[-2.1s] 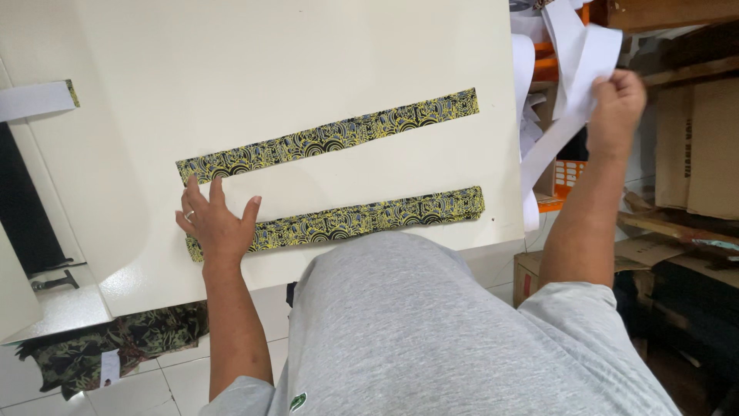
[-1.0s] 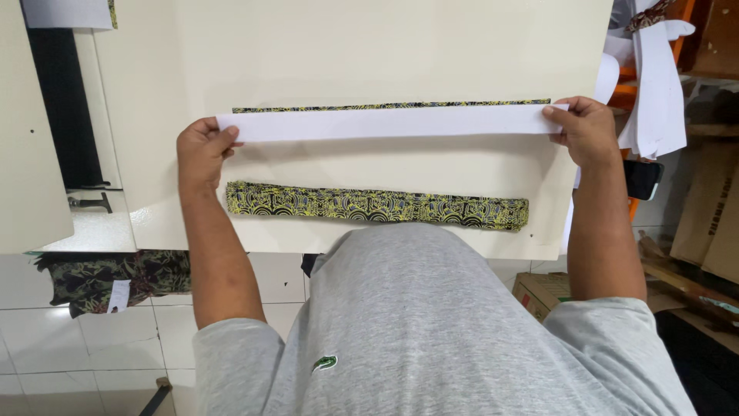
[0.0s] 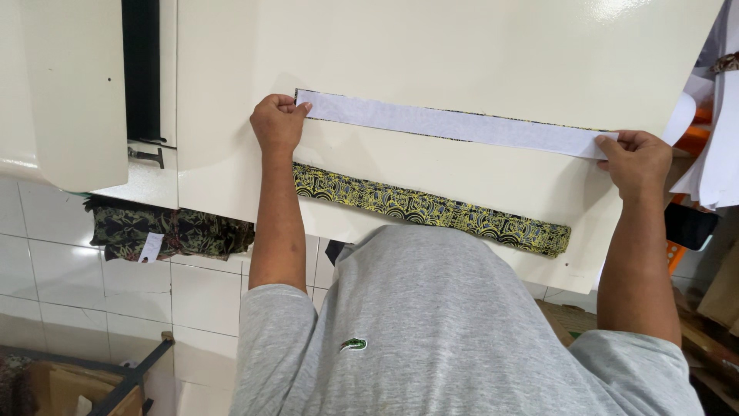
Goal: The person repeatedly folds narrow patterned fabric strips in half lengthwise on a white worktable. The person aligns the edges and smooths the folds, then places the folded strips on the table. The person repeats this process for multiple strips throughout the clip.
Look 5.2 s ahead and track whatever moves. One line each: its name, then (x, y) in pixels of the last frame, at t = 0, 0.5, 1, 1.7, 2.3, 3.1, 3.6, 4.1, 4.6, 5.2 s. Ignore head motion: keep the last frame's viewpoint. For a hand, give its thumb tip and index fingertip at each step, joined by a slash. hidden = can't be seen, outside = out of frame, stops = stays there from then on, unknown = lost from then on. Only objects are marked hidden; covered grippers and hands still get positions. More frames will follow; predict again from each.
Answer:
white interfacing strip: (456, 126) (480, 119) (482, 119) (375, 116) (205, 35) (196, 23) (253, 54) stops
yellow-black patterned fabric strip: (456, 126) (456, 126) (456, 126) (393, 111) (233, 40) (201, 25) (267, 67) stops
yellow-black patterned fabric strip: hidden hidden hidden hidden hidden hidden (416, 213) (407, 226) (389, 214) (387, 213)
left hand: (308, 106)/(292, 106) (308, 103)/(309, 101) (314, 108)/(310, 99) (327, 106)/(284, 89) (197, 18)/(141, 16) (209, 29)/(151, 17) (426, 222)/(422, 181) (380, 231)/(378, 216) (321, 209)/(306, 199) (288, 192)/(278, 192)
right hand: (601, 136)/(610, 138) (614, 139)/(627, 138) (614, 140)/(622, 141) (485, 161)/(509, 129) (370, 114)/(378, 74) (397, 165)/(409, 150) (434, 218)/(434, 212) (454, 221)/(472, 233) (437, 215)/(439, 214) (490, 236)/(498, 233)

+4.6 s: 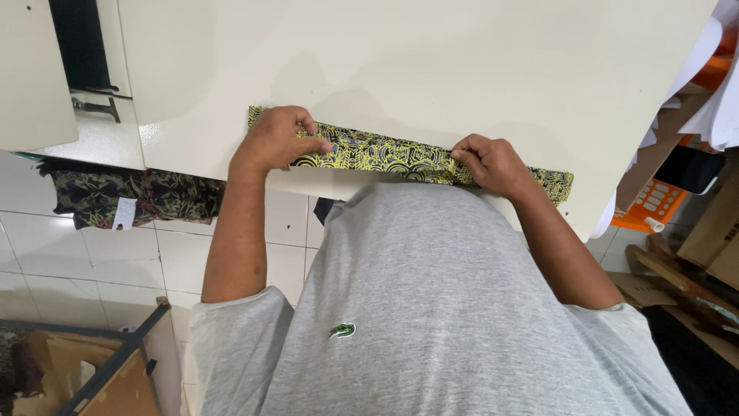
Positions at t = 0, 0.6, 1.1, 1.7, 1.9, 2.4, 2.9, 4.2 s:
white interfacing strip: hidden hidden hidden hidden hidden hidden (632, 164) (446, 140)
yellow-black patterned fabric strip: (398, 156) (398, 154) (423, 63) (425, 53) stops
yellow-black patterned fabric strip: hidden hidden (414, 160) (400, 151) (399, 151) (402, 159) stops
left hand: (325, 150)/(307, 139) (286, 130)/(274, 131) (291, 52)/(250, 8) (311, 143)/(303, 136) (289, 133)/(287, 125) (262, 120)/(240, 102) (291, 101)/(274, 84) (317, 131)/(300, 121)
right hand: (453, 154)/(455, 154) (511, 176)/(519, 172) (559, 91)/(594, 60) (518, 168)/(545, 140) (524, 172)/(534, 163) (601, 150)/(609, 149) (656, 107)/(664, 102) (575, 167)/(581, 156)

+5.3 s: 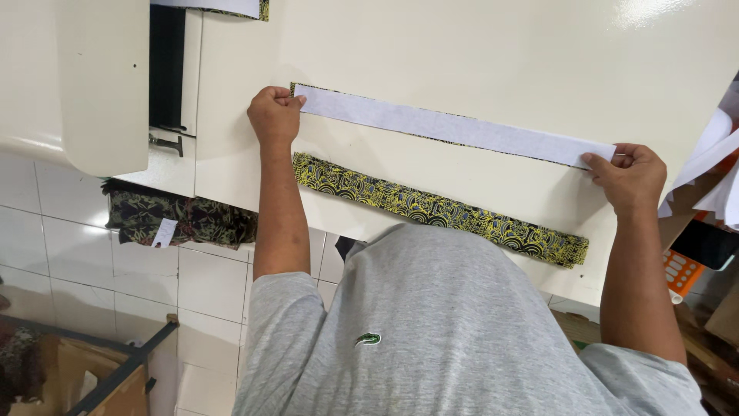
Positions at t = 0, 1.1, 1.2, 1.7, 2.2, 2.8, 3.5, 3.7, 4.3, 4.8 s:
white interfacing strip: (453, 128) (464, 129) (453, 127) (328, 83) (233, 13) (233, 21) (276, 40) stops
yellow-black patterned fabric strip: (450, 128) (450, 128) (438, 127) (350, 84) (268, 29) (254, 34) (272, 40) stops
yellow-black patterned fabric strip: (436, 210) (436, 210) (436, 210) (436, 210) (436, 210) (436, 210) (438, 220) (432, 206) (433, 145) (439, 141)
left hand: (301, 98)/(289, 97) (307, 101)/(298, 92) (331, 110)/(301, 93) (281, 61)/(223, 57) (192, 5)/(146, 6) (330, 84)/(291, 56) (435, 224)/(423, 213) (367, 197)/(357, 191) (297, 106)/(280, 98) (303, 103)/(285, 100)
right hand: (590, 156)/(611, 151) (602, 161)/(614, 156) (597, 170)/(594, 164) (484, 141)/(498, 114) (416, 100)/(424, 70) (456, 215)/(469, 199) (487, 233)/(494, 226) (541, 229)/(537, 211) (567, 169)/(590, 161) (665, 167)/(675, 172)

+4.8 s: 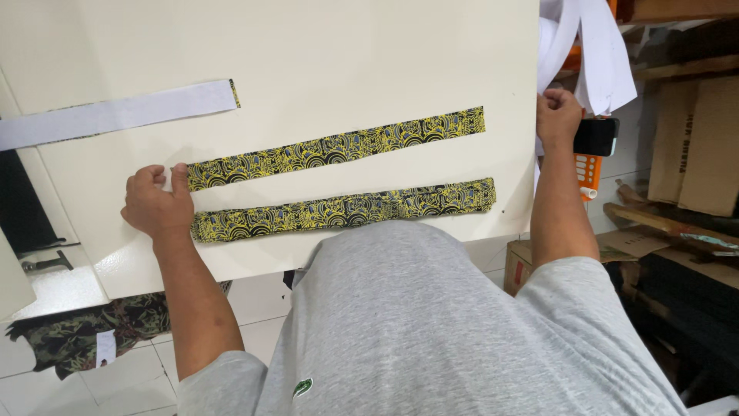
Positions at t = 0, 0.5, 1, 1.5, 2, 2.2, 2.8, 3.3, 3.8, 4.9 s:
white interfacing strip: hidden (535, 138) (561, 119) (370, 213) (318, 165) (328, 154) (332, 151) (333, 151) (325, 151) (196, 153)
yellow-black patterned fabric strip: (335, 149) (324, 152) (324, 152) (324, 152) (324, 152) (324, 152) (324, 152) (324, 152) (324, 152) (195, 153)
left hand: (182, 169)/(163, 173) (190, 175)/(173, 173) (221, 170)/(196, 167) (295, 244)/(283, 234) (167, 198)/(161, 205) (174, 185)/(168, 186) (182, 181)/(169, 185) (185, 184)/(167, 188) (184, 182)/(175, 188) (117, 159)/(57, 176)
right hand: (534, 91)/(544, 92) (532, 89)/(539, 91) (626, 55)/(626, 52) (451, 212)/(442, 185) (461, 131)/(462, 130) (462, 121)/(465, 126) (462, 124)/(469, 127) (461, 122)/(472, 118) (470, 124)/(481, 116) (355, 153)/(353, 129)

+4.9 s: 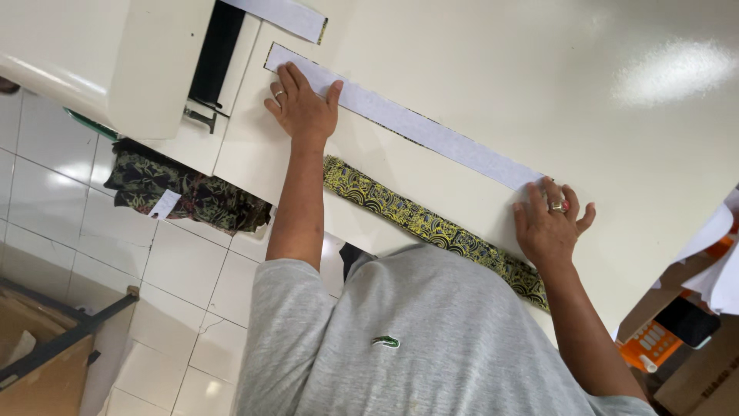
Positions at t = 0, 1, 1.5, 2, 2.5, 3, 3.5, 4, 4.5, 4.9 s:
white interfacing strip: (406, 122) (344, 71) (357, 79) (361, 85) (380, 67) stops
yellow-black patterned fabric strip: (406, 122) (346, 72) (358, 81) (360, 86) (366, 70) stops
yellow-black patterned fabric strip: (433, 229) (433, 229) (452, 241) (454, 242) (479, 260) (491, 227) (508, 215) (505, 177) (521, 187) (529, 183)
left hand: (339, 84)/(289, 67) (352, 80)/(307, 51) (484, 241)/(477, 202) (371, 104)/(331, 81) (484, 273)/(482, 245) (376, 165)/(369, 166) (459, 200)/(455, 185) (404, 119)/(402, 115) (387, 130)/(375, 121) (374, 148)/(348, 126)
right hand: (519, 208)/(531, 188) (492, 240)/(504, 232) (504, 259)/(502, 252) (506, 262)/(506, 254) (523, 282)/(516, 280) (587, 277)/(588, 276) (585, 255)/(582, 253) (596, 234)/(613, 227) (698, 247)/(708, 250) (707, 259)/(708, 270)

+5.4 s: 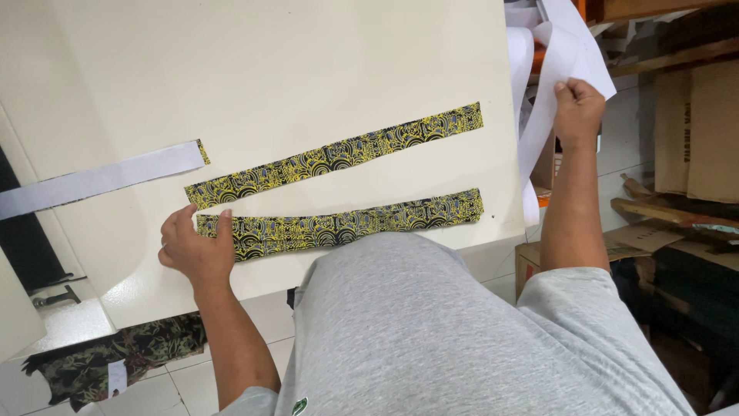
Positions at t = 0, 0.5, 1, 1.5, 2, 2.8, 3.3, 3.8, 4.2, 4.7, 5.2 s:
white interfacing strip: (538, 125) (397, 229) (335, 175) (339, 158) (338, 159) (338, 154) (330, 157) (237, 112) (89, 88) (87, 89) (63, 104)
yellow-black patterned fabric strip: (336, 155) (336, 155) (336, 155) (336, 155) (336, 155) (336, 155) (332, 169) (242, 124) (98, 102) (97, 103) (68, 119)
left hand: (228, 215)/(194, 207) (366, 249)/(345, 238) (202, 209)/(189, 204) (204, 200)/(188, 200) (199, 199)/(183, 203) (200, 195)/(182, 199) (233, 197)/(213, 183) (183, 132)/(133, 130) (33, 104)/outside (8, 102)/outside (339, 219)/(323, 189)
right hand: (558, 82)/(558, 81) (445, 237)/(430, 211) (465, 141)/(468, 131) (462, 121)/(481, 107) (464, 125)/(482, 110) (477, 118)/(488, 112) (467, 140)/(459, 132) (376, 122)/(383, 94) (263, 102)/(261, 70) (282, 138)/(282, 112) (377, 219)/(371, 210)

